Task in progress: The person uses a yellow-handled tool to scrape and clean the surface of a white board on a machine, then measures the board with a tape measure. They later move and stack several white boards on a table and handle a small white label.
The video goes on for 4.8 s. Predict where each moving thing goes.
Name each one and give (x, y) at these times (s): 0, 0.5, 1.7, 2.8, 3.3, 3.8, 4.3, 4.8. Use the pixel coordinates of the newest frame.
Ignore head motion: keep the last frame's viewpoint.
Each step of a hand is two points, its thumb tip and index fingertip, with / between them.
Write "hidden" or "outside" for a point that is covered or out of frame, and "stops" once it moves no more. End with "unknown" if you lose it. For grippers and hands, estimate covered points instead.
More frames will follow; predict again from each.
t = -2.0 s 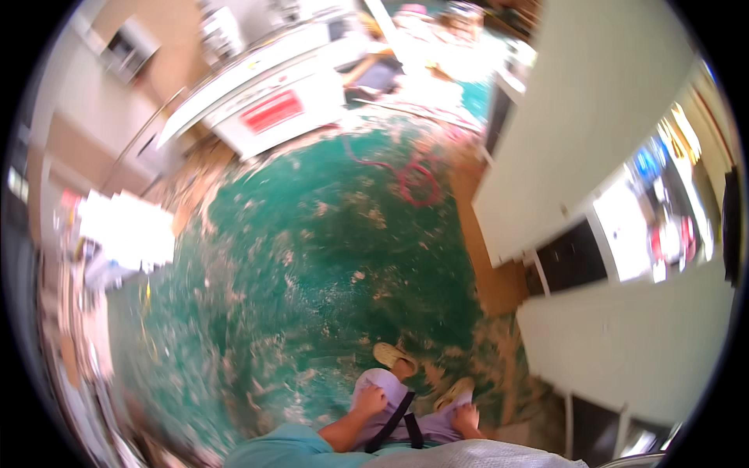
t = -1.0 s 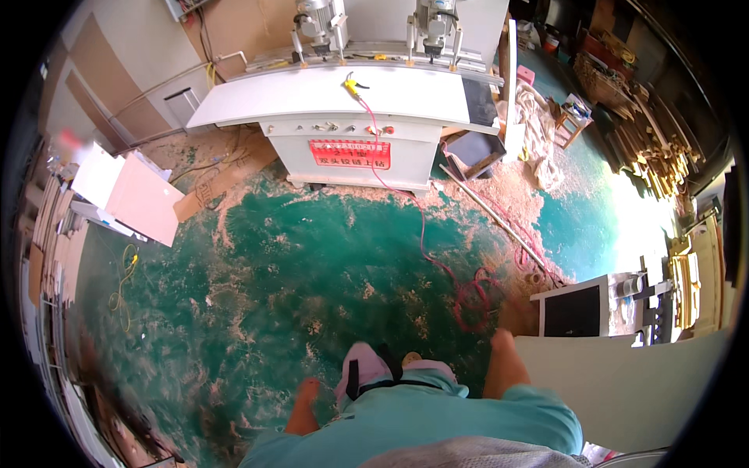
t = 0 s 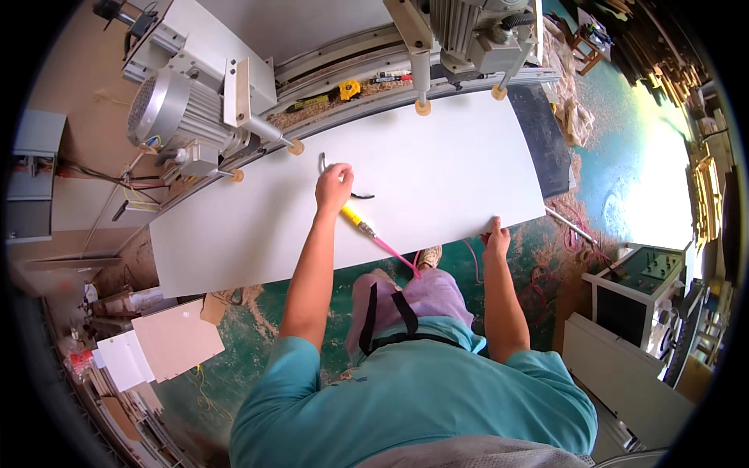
yellow tape measure: (349, 88) (353, 91) (456, 279) (441, 284) (439, 284) (438, 284) (443, 306) (476, 309)
left hand: (347, 170)/(347, 167) (367, 106)/(352, 96) (402, 109)/(399, 109) (408, 112)/(407, 103) (408, 111)/(407, 103) (407, 111)/(407, 103) (408, 112)/(407, 102) (351, 182)/(322, 173)
right hand: (498, 214)/(491, 222) (462, 237)/(469, 237) (453, 281)/(454, 282) (441, 283)/(441, 286) (438, 284)/(439, 286) (438, 283)/(438, 286) (443, 305)/(444, 306) (474, 312)/(474, 311)

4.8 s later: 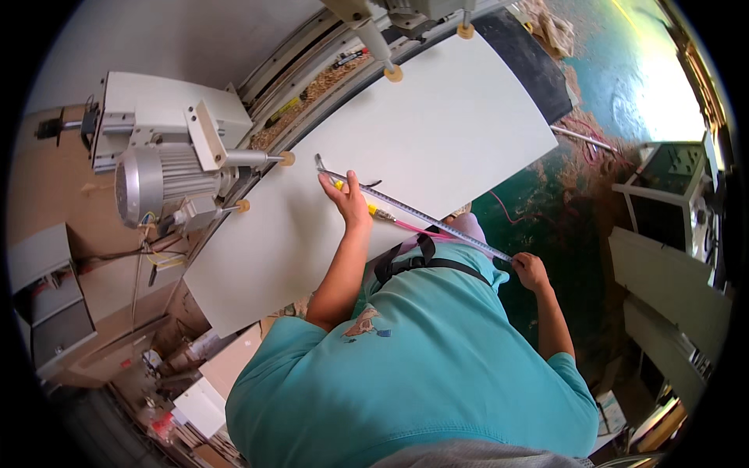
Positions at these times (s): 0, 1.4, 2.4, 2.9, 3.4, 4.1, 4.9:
yellow air blow gun with pink hose: (369, 207) (369, 207) (409, 323) (459, 360) (413, 350) (432, 355) (449, 365)
yellow tape measure: (514, 262) (344, 178) (343, 212) (361, 206) (386, 208) (558, 127) (555, 132)
left hand: (353, 173)/(322, 173) (362, 213)/(334, 207) (424, 303)/(423, 302) (457, 339)/(457, 339) (422, 334)/(424, 333) (443, 339)/(443, 336) (456, 344)/(457, 344)
right hand: (515, 262)/(515, 261) (341, 182)/(346, 177) (338, 210)/(343, 205) (353, 212)/(359, 206) (380, 214)/(385, 207) (554, 128)/(555, 126) (553, 131)/(554, 131)

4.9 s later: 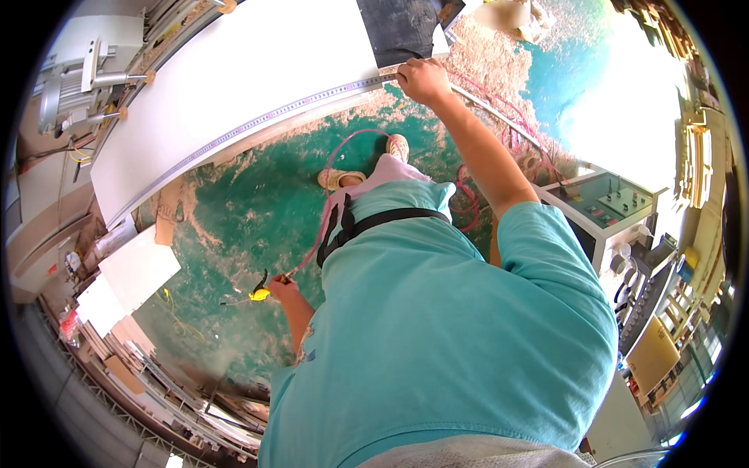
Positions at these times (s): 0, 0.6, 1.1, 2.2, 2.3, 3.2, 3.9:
yellow air blow gun with pink hose: (260, 294) (264, 295) (263, 288) (258, 265) (253, 264) (117, 143) hidden
yellow tape measure: (404, 76) (407, 75) (408, 75) (178, 201) (163, 210) hidden hidden
left hand: (274, 276)/(275, 276) (278, 278)/(279, 277) (277, 271)/(278, 270) (271, 252)/(271, 251) (265, 253)/(265, 253) (134, 154)/(134, 149) (327, 326)/(333, 324)
right hand: (399, 74)/(405, 76) (401, 75)/(407, 74) (403, 75)/(409, 73) (178, 214)/(167, 190) (161, 221)/(152, 196) (154, 150)/(160, 139) (186, 288)/(185, 284)

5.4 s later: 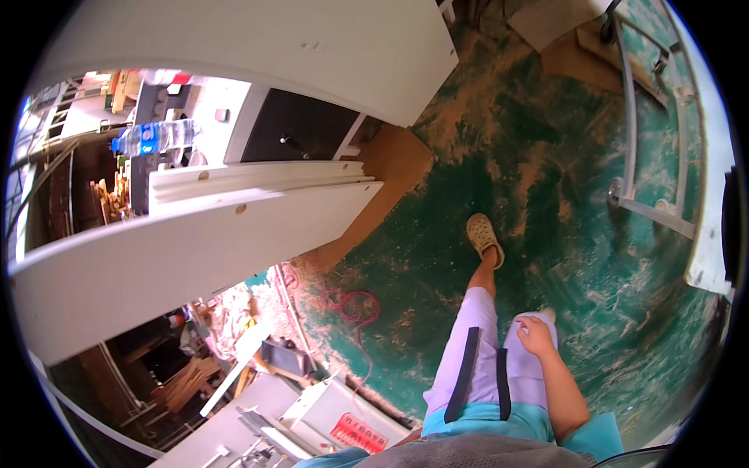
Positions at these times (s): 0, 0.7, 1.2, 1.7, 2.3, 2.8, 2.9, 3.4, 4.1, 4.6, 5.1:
left hand: (426, 399)/(426, 394) (430, 372)/(430, 365) (521, 276)/(519, 272) (689, 317)/(693, 310) unknown
right hand: (521, 330)/(521, 320) (552, 367)/(546, 365) (558, 394)/(555, 390) (629, 382)/(628, 380) (644, 369)/(643, 366) unknown

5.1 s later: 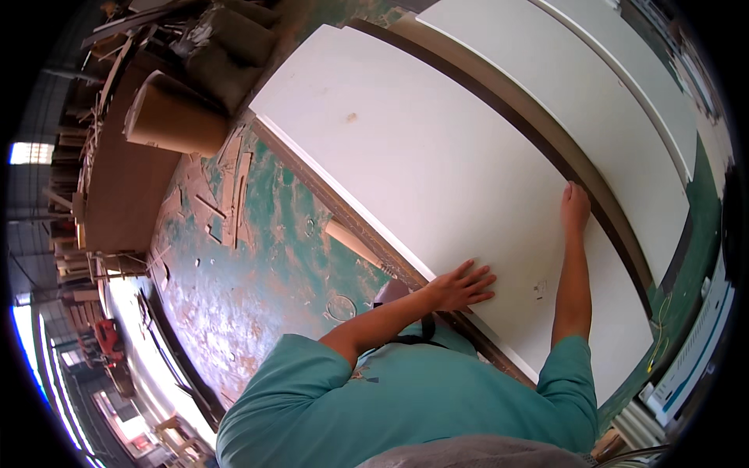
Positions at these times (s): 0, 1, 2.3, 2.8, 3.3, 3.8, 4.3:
white board with brown stain: (468, 193) (478, 233) (538, 225) (531, 178) (549, 162) (576, 179) (601, 202)
left hand: (469, 310)/(493, 290) (445, 329)/(477, 301) (438, 198)/(434, 172) (482, 223)/(464, 191) (506, 181)/(490, 148) (500, 169)/(499, 143) (531, 156)/(554, 155)
right hand: (568, 184)/(571, 185) (542, 209)/(556, 202) (574, 314)/(591, 307) (597, 196)/(613, 188) (608, 204)/(617, 194) (582, 313)/(595, 293) (620, 315)/(628, 290)

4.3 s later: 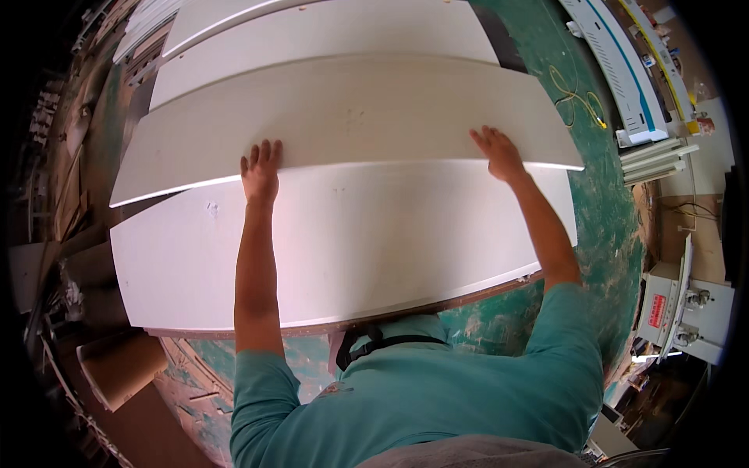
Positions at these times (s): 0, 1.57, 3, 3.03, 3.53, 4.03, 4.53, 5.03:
white board with brown stain: (351, 115) (330, 95) (286, 195) (285, 199) (268, 253) (246, 240) (237, 214) (239, 230)
long white board with label: (357, 240) (357, 240) (357, 240) (357, 240) (357, 240) (357, 240) (202, 262) (209, 275)
left hand: (264, 163)/(277, 141) (309, 249)/(298, 235) (282, 241)/(285, 244) (284, 247)/(286, 250) (285, 323)/(289, 329) (237, 307)/(231, 305) (240, 301)/(234, 306) (242, 300)/(237, 310)
right hand: (495, 152)/(475, 129) (509, 153)/(497, 126) (530, 223)/(511, 198) (530, 228)/(511, 204) (491, 268)/(484, 250) (274, 154)/(274, 134) (245, 133)/(267, 119) (245, 145)/(271, 129)

